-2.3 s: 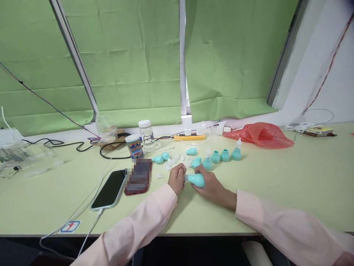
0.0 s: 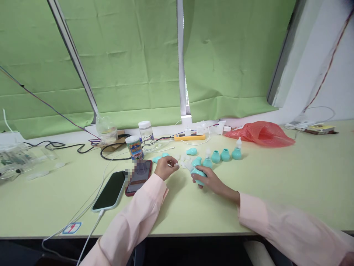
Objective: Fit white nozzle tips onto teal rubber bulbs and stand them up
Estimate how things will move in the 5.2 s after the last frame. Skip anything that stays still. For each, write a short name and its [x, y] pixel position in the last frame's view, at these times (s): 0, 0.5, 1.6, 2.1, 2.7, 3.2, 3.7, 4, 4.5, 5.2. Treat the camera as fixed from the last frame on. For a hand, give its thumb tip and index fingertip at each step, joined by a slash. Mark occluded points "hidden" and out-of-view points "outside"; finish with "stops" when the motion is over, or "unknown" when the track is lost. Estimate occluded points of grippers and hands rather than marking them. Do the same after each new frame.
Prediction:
teal rubber bulb: [199, 176] [199, 175] [199, 180] [200, 178] [228, 170] [225, 162] stops
clear plastic nozzle base: [190, 166] [188, 168] [188, 170] [189, 169] [223, 165] [227, 154] stops
white nozzle tip: [176, 165] [182, 164] [182, 167] [184, 166] [220, 162] [228, 149] stops
left hand: [178, 166]/[177, 164] [182, 164]/[182, 161] [183, 165]/[183, 164] [183, 164]/[184, 163] [174, 159]/[177, 159] [173, 168]/[176, 162] unknown
right hand: [193, 175]/[194, 178] [193, 176]/[195, 179] [191, 176]/[193, 181] [192, 173]/[190, 174] [229, 170]/[223, 167] [226, 156]/[224, 153] [215, 155]/[215, 151] [187, 171]/[178, 168] [179, 166]/[176, 167] [189, 177]/[189, 172]

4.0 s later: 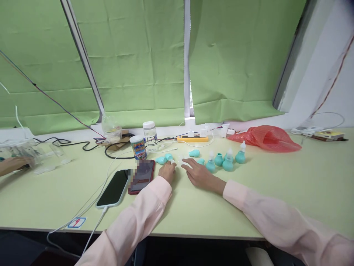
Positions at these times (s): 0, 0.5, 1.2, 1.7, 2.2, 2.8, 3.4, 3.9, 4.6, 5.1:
left hand: [174, 170]/[176, 167] [172, 171]/[174, 170] [184, 170]/[185, 168] [188, 175]/[188, 170] [188, 173]/[190, 171] [190, 177]/[191, 168] [190, 179]/[193, 165] [192, 178]/[191, 168] [189, 179]/[192, 166] [188, 169]/[188, 167]
right hand: [190, 173]/[181, 168] [182, 167]/[179, 168] [192, 178]/[192, 174] [192, 176]/[192, 171] [193, 175]/[193, 171] [194, 172]/[194, 170] [194, 171]/[194, 171] [195, 171]/[196, 171] [194, 172]/[195, 172] [194, 174]/[196, 172]

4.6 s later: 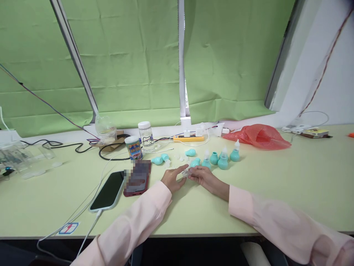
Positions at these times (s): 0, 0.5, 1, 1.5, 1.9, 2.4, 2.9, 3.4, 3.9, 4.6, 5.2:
teal rubber bulb: [157, 160] [157, 160] [157, 160] [157, 160] [157, 160] [163, 161] [169, 161] [176, 173] [174, 173] [176, 176] [178, 176]
clear plastic nozzle base: [186, 173] [185, 172] [184, 176] [188, 175] [187, 177] [186, 174] [185, 171] [186, 173] [186, 175] [187, 180] [189, 181]
left hand: [185, 179]/[188, 166] [184, 168]/[183, 166] [187, 174]/[186, 177] [185, 167]/[183, 167] [161, 166]/[165, 154] [160, 167]/[162, 161] [169, 164]/[170, 155] [174, 164]/[179, 168] [173, 161]/[179, 169] [186, 184]/[182, 176] [189, 186]/[185, 176]
right hand: [190, 171]/[191, 171] [190, 174]/[192, 171] [189, 176]/[190, 173] [187, 179]/[187, 173] [186, 181]/[190, 175] [187, 178]/[184, 171] [188, 172]/[189, 170] [191, 173]/[193, 172] [188, 180]/[186, 173] [188, 182]/[184, 179] [189, 179]/[189, 181]

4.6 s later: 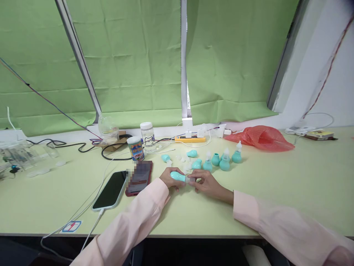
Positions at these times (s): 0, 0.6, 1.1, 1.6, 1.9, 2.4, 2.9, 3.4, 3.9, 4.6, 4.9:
teal rubber bulb: [178, 177] [180, 177] [185, 172] [195, 178] [201, 178] [205, 182] [206, 183] [203, 180] [204, 183] [206, 178] [219, 178]
clear plastic nozzle base: [189, 180] [191, 182] [196, 168] [197, 166] [200, 164] [197, 170] [195, 174] [194, 176] [195, 180] [197, 176] [216, 171]
white nozzle tip: hidden hidden hidden hidden hidden [198, 164] [190, 171] [190, 174] [190, 179] [191, 174] [213, 167]
left hand: [187, 185]/[183, 176] [191, 187]/[187, 177] [191, 178]/[189, 164] [177, 162]/[179, 156] [185, 159]/[187, 160] [196, 162]/[195, 159] [189, 169]/[191, 167] [190, 174]/[191, 174] [190, 180]/[190, 180] [185, 168]/[188, 165] [166, 173]/[169, 166]
right hand: [190, 182]/[186, 179] [191, 180]/[190, 181] [194, 171]/[193, 169] [196, 166]/[194, 168] [199, 164]/[196, 165] [195, 175]/[198, 181] [196, 178]/[199, 185] [195, 180]/[195, 184] [195, 185]/[195, 186] [198, 179]/[195, 177] [218, 176]/[217, 175]

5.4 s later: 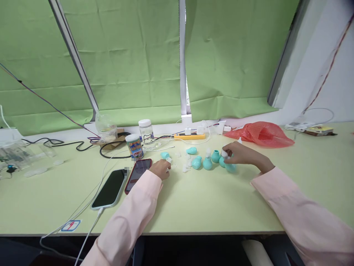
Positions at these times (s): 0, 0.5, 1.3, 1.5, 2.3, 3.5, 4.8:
left hand: [167, 173]/[170, 170] [169, 172]/[173, 165] [175, 167]/[179, 166] [176, 167]/[180, 166] [169, 159]/[172, 156] [186, 176]/[187, 172] [187, 175]/[186, 171]
right hand: [228, 160]/[231, 160] [225, 156]/[223, 154] [212, 154]/[211, 151] [198, 171]/[192, 169] [178, 160]/[174, 158] [192, 179]/[192, 176] [193, 179]/[195, 175]

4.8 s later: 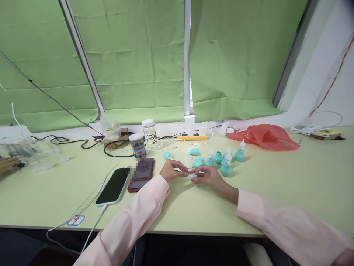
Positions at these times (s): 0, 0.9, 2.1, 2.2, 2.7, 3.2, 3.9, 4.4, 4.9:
teal rubber bulb: [199, 162] [199, 162] [199, 162] [199, 162] [198, 164] [197, 167] [205, 174] stops
clear plastic nozzle base: [192, 176] [192, 176] [190, 177] [191, 174] [187, 169] [186, 165] [190, 173] [192, 175] [192, 176]
left hand: [189, 175]/[189, 172] [192, 176]/[191, 173] [191, 173]/[189, 172] [191, 172]/[188, 171] [187, 165]/[190, 164] [186, 167]/[186, 163] [190, 173]/[191, 172] [193, 175]/[192, 174] [197, 180]/[194, 176]
right hand: [196, 180]/[197, 176] [196, 179]/[198, 175] [196, 177]/[196, 173] [196, 175]/[195, 170] [202, 166]/[194, 164] [199, 173]/[196, 162] [205, 181]/[204, 171] [202, 178]/[204, 173] [199, 181]/[199, 175]

